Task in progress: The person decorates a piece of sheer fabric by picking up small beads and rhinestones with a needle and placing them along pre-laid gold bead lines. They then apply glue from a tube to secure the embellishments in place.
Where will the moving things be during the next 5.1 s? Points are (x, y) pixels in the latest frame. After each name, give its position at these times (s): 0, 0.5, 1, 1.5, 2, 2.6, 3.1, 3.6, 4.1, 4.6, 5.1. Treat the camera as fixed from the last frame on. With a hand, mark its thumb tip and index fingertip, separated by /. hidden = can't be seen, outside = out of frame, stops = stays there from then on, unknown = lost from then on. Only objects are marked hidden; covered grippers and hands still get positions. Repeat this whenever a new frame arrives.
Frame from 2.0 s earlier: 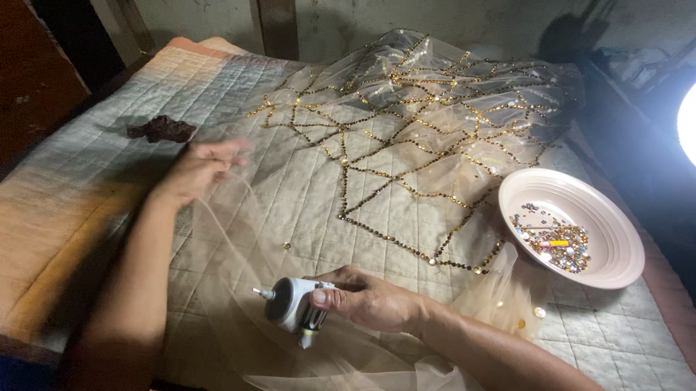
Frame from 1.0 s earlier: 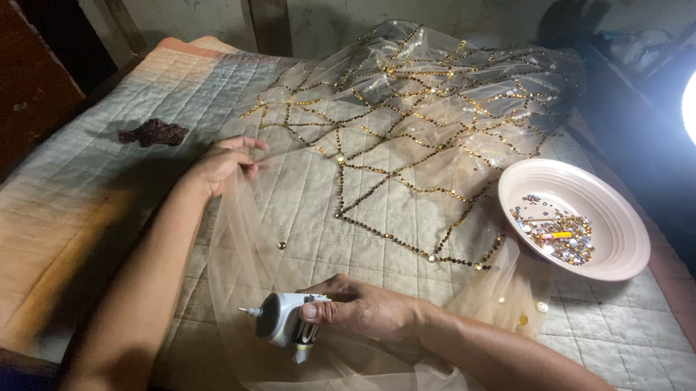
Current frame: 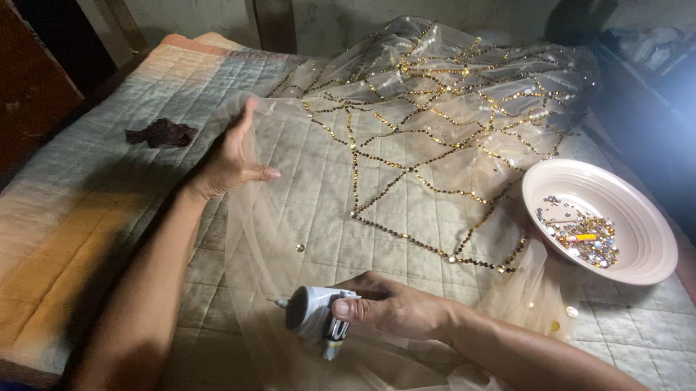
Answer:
left hand: (278, 176)/(251, 100) (273, 180)/(243, 95) (267, 160)/(241, 99) (264, 181)/(242, 98) (269, 177)/(240, 93) stops
right hand: (337, 311)/(316, 314) (338, 118)/(334, 111) (332, 78)/(328, 85) (324, 128)/(326, 119) (324, 136)/(325, 129) (328, 140)/(319, 123) (324, 140)/(315, 119) (323, 136)/(318, 125) (319, 131)/(322, 128) (322, 121)/(327, 115) (327, 116)/(330, 110)

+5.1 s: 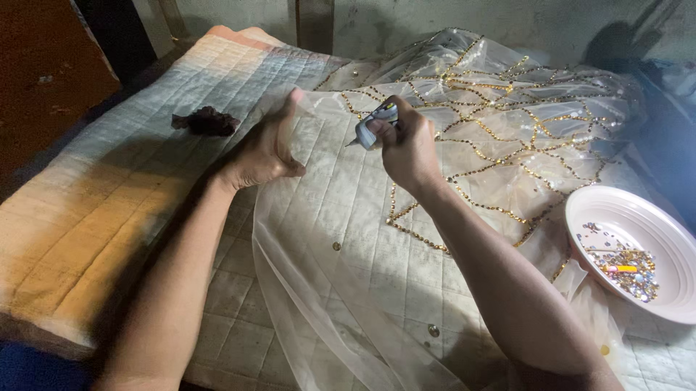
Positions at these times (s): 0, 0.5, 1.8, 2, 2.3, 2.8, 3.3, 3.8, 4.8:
right hand: (377, 120)/(380, 115) (366, 134)/(364, 127) (371, 136)/(367, 127) (372, 134)/(368, 127) (366, 133)/(369, 131) (371, 131)/(373, 129) (375, 132)/(375, 125) (379, 129)/(379, 125) (392, 130)/(396, 112)

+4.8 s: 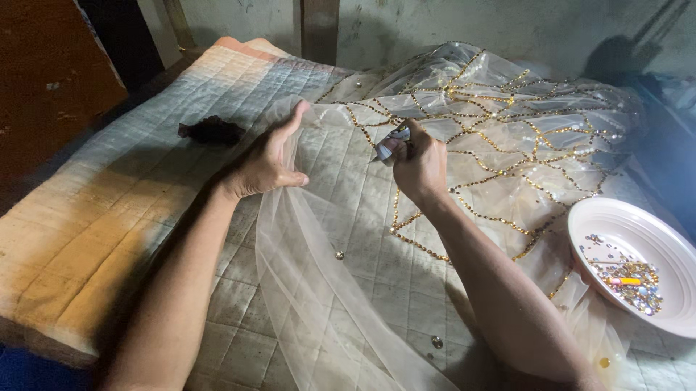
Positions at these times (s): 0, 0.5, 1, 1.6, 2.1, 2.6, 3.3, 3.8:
right hand: (395, 140)/(399, 123) (408, 140)/(406, 127) (411, 139)/(412, 129) (419, 140)/(418, 131) (417, 141)/(420, 135) (411, 144)/(413, 137) (405, 148)/(401, 139) (399, 149)/(398, 140)

